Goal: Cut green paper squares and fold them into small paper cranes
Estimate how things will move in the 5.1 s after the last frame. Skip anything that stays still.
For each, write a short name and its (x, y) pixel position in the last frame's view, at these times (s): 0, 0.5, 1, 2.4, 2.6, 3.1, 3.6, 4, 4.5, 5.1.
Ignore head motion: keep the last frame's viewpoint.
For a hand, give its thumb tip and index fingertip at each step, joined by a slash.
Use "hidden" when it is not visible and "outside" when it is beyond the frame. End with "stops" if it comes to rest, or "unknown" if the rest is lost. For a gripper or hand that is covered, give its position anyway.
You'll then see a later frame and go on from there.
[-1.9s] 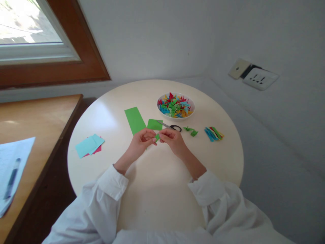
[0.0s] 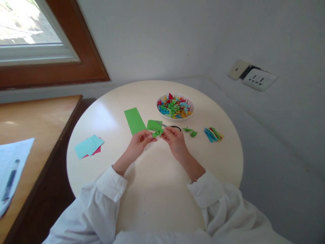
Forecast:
small green paper crane: (157, 134) (158, 134) (159, 135) (192, 130) stops
small green paper piece: (154, 125) (154, 125) (154, 125) (154, 125) (154, 125) (155, 126) (153, 136) (151, 144) (152, 144) (155, 145)
left hand: (155, 136)/(153, 138) (154, 136)/(153, 139) (157, 137)/(153, 141) (148, 132)/(147, 139) (149, 132)/(147, 137) (163, 137)/(162, 129) (158, 150)/(159, 147) (155, 156)/(155, 153) (153, 153)/(156, 151) (151, 153)/(157, 150)
right hand: (163, 129)/(163, 130) (163, 129)/(164, 130) (165, 131)/(165, 133) (201, 129)/(200, 130) (203, 128)/(201, 129) (200, 128)/(198, 129) (167, 145)/(163, 139) (160, 148)/(156, 141) (159, 154)/(155, 150) (159, 151)/(156, 147)

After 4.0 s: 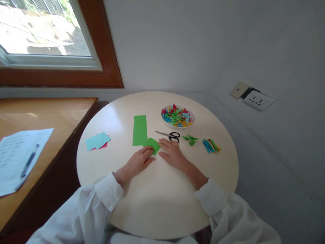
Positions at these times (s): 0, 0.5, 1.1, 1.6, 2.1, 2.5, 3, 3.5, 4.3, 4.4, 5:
left hand: (154, 158)/(155, 155) (153, 156)/(155, 154) (151, 155)/(157, 153) (151, 153)/(153, 155) (147, 155)/(149, 156) (146, 156)/(148, 156) (143, 156)/(147, 155) (155, 170)/(159, 157) (158, 172)/(160, 158) stops
right hand: (160, 152)/(157, 144) (158, 156)/(155, 152) (158, 154)/(156, 150) (159, 156)/(157, 155) (157, 155)/(156, 158) (156, 150)/(155, 154) (156, 147)/(155, 150) stops

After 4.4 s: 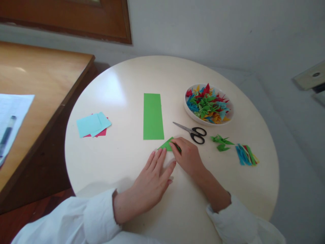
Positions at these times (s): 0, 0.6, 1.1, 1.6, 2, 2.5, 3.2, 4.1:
right hand: (172, 143)/(170, 145) (171, 143)/(169, 145) (171, 142)/(169, 145) (171, 142)/(169, 144) (174, 142)/(172, 138) (173, 142)/(170, 144) (173, 142)/(169, 143) (174, 142)/(172, 144)

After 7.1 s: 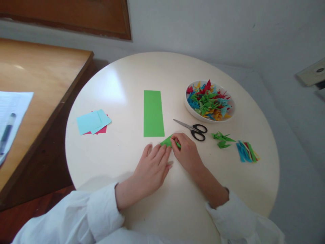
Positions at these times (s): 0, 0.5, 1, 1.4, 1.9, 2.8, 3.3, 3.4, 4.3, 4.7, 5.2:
small green paper piece: (169, 142) (169, 141) (172, 142) (173, 141) (174, 142) (170, 131) (167, 130) (167, 128) (174, 135) (174, 136) (164, 111)
black-handled scissors: (193, 129) (193, 129) (193, 129) (192, 128) (190, 128) (190, 131) (192, 130) (198, 132) (202, 135) (203, 136) (192, 139)
left hand: (171, 164)/(170, 148) (171, 162)/(172, 147) (173, 160)/(180, 148) (173, 158)/(179, 146) (170, 146)/(172, 141) (165, 131)/(161, 141) (162, 130)/(159, 140) (163, 130)/(161, 137) (171, 136)/(168, 128) (177, 142)/(167, 142) (171, 119)/(164, 126)
right hand: (174, 139)/(171, 142) (173, 139)/(171, 140) (195, 136)/(192, 132) (193, 135)/(188, 127) (197, 136)/(191, 128) (197, 139)/(195, 137) (195, 138)/(193, 136) (194, 138)/(193, 136) (180, 141)/(187, 139) (180, 142)/(188, 140) (180, 147)/(179, 153)

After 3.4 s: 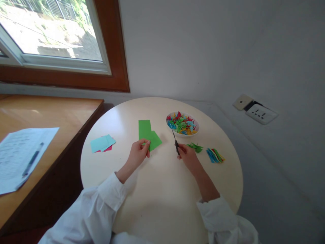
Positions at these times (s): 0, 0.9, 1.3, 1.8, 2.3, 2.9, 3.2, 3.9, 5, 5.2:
small green paper piece: (154, 140) (159, 145) (160, 145) (151, 129) (152, 129) (153, 133) stops
black-handled scissors: (176, 143) (176, 142) (176, 142) (171, 146) (165, 152) (163, 153) stops
left hand: (152, 141)/(151, 148) (157, 146)/(155, 142) (162, 149)/(156, 151) (155, 133)/(152, 139) (157, 133)/(154, 139) (158, 137)/(155, 141) stops
right hand: (175, 147)/(175, 147) (163, 148)/(169, 148) (163, 148)/(169, 148) (164, 152)/(165, 158) (159, 159)/(163, 164) stops

